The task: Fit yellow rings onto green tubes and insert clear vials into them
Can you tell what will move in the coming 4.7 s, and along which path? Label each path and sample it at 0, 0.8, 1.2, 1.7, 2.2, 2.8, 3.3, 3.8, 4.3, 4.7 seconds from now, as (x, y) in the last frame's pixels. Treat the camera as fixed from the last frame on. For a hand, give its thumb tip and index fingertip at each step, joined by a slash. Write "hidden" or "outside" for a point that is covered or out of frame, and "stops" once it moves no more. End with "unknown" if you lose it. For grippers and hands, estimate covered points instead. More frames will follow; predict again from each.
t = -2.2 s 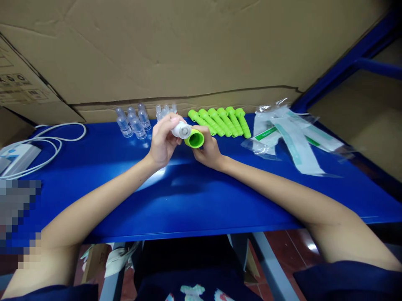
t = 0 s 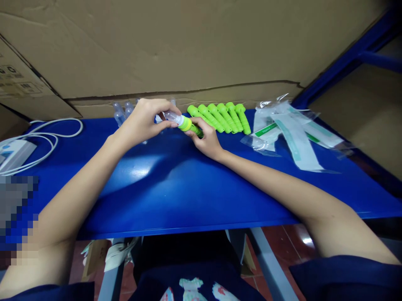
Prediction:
green tube with yellow ring: (192, 127) (192, 129) (192, 128) (190, 130) (186, 130) (187, 130) (189, 132) (192, 128) (186, 139) (185, 142)
clear vial with white base: (174, 118) (174, 122) (175, 121) (173, 122) (167, 122) (168, 125) (172, 127) (174, 115) (177, 104) (179, 105)
left hand: (177, 124)/(179, 118) (180, 126)/(174, 124) (181, 125)/(178, 121) (180, 125)/(178, 122) (175, 129)/(174, 122) (176, 131)/(175, 123) (178, 133)/(178, 126) (183, 128)/(178, 103) (179, 115)/(174, 106) (179, 114)/(178, 113)
right hand: (185, 131)/(184, 124) (187, 133)/(185, 127) (188, 134)/(184, 125) (188, 135)/(183, 126) (183, 135)/(180, 128) (184, 135)/(182, 128) (187, 136)/(183, 129) (186, 133)/(185, 125) (179, 133)/(183, 108) (180, 134)/(182, 109)

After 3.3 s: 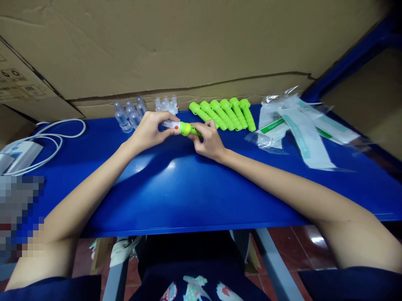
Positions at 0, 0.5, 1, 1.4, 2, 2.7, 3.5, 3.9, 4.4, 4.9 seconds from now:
green tube with yellow ring: (191, 130) (193, 126) (186, 138) (185, 140) (186, 139) (184, 141) (191, 138) (194, 134) (187, 127) (187, 127)
clear vial with white base: (172, 125) (174, 114) (177, 101) (178, 103) (179, 104) (181, 109) (180, 109) (186, 111) (182, 107) (182, 107)
left hand: (179, 132)/(178, 125) (183, 126)/(178, 100) (179, 113)/(175, 104) (180, 112)/(178, 111) (185, 118)/(182, 115) (184, 128)/(181, 117) (137, 100)/(136, 95) (135, 93)/(140, 91) (138, 92)/(145, 90) (142, 95)/(149, 95)
right hand: (188, 135)/(184, 127) (187, 132)/(186, 123) (179, 131)/(184, 106) (180, 133)/(182, 107) (181, 131)/(183, 109) (185, 125)/(184, 115) (182, 132)/(184, 113) (189, 128)/(186, 114) (183, 122)/(184, 111) (183, 121)/(185, 109)

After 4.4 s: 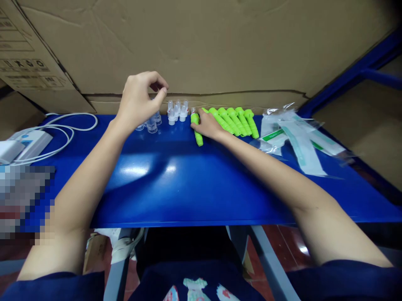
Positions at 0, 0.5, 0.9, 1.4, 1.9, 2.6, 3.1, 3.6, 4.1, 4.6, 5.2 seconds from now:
green tube with yellow ring: (206, 113) (206, 113) (206, 113) (211, 121) (218, 136) (220, 135) (222, 135) (221, 135) (223, 134) stops
clear vial with white base: (171, 115) (171, 115) (171, 115) (171, 115) (171, 115) (171, 115) (171, 115) (171, 115) (171, 115) (173, 117) (173, 123)
left hand: (162, 93)/(167, 91) (165, 95)/(170, 96) (171, 95)/(171, 96) (159, 107)/(160, 105) (157, 117)/(158, 112) (150, 123)/(152, 117) (150, 129)/(151, 124) (147, 124)/(150, 118) (163, 109)/(162, 106) (174, 111)/(173, 108) (175, 124)/(173, 121)
right hand: (193, 124)/(194, 114) (192, 124)/(195, 113) (208, 109)/(212, 106) (207, 122)/(211, 121) (209, 138)/(218, 141) (207, 140)/(220, 141) (206, 140)/(219, 140) (205, 138)/(217, 140) (204, 139)/(217, 139) stops

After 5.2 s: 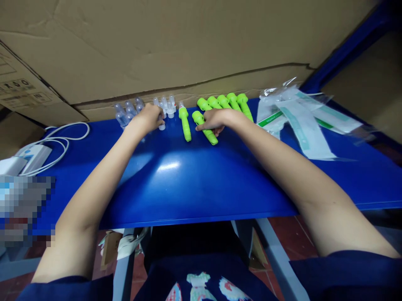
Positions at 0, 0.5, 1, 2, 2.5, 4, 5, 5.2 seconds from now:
green tube with yellow ring: (205, 128) (207, 126) (195, 114) (188, 103) (183, 102) (193, 118) (194, 116) (196, 114)
clear vial with white base: (161, 121) (161, 126) (161, 126) (161, 126) (162, 126) (171, 107) (168, 104) (167, 101)
left hand: (163, 123)/(162, 119) (162, 129)/(162, 126) (160, 133)/(163, 126) (163, 132)/(163, 126) (165, 132)/(163, 127) (179, 121)/(176, 99) (176, 118)/(176, 98) (177, 114)/(176, 98)
right hand: (191, 134)/(207, 134) (194, 133)/(210, 131) (195, 127)/(191, 122) (179, 111)/(183, 106) (174, 105)/(178, 106) (194, 125)/(188, 116) (189, 115)/(188, 118) (187, 107)/(186, 118)

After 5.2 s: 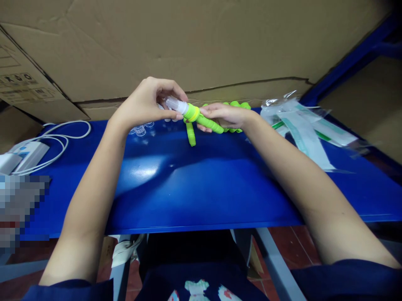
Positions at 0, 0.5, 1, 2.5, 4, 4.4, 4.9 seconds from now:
green tube with yellow ring: (203, 119) (206, 117) (205, 116) (203, 120) (209, 120) (208, 122) (193, 123)
clear vial with white base: (176, 105) (173, 97) (174, 97) (175, 107) (196, 97) (196, 98) (173, 104)
left hand: (185, 118)/(184, 102) (179, 99)/(177, 94) (182, 104)/(180, 97) (188, 120)/(183, 110) (181, 106)/(180, 98) (181, 116)/(182, 112) (182, 99)/(172, 99)
right hand: (195, 112)/(193, 123) (197, 105)/(192, 123) (197, 103)/(191, 124) (189, 105)/(189, 124) (194, 114)/(196, 102) (195, 117)/(201, 103) (180, 126)/(182, 106)

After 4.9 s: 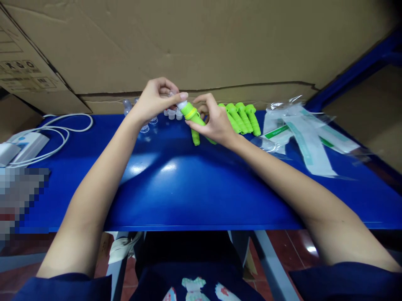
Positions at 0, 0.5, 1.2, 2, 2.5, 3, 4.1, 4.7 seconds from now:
green tube with yellow ring: (198, 122) (198, 124) (196, 126) (215, 113) (207, 121) (207, 122) (209, 128) (203, 129)
clear vial with white base: (180, 101) (179, 92) (178, 90) (194, 78) (187, 91) (186, 93) (204, 104) (200, 109)
left hand: (189, 97)/(178, 95) (189, 98)/(180, 76) (186, 88)/(176, 69) (202, 93)/(199, 67) (195, 88)/(191, 82) (196, 91)/(191, 85) (191, 107)/(196, 104) (184, 98)/(191, 98)
right hand: (185, 124)/(188, 104) (184, 121)/(191, 109) (188, 120)/(187, 114) (204, 93)/(197, 93) (199, 102)/(190, 98) (198, 101)/(189, 98) (200, 113)/(206, 110) (196, 112)/(201, 114)

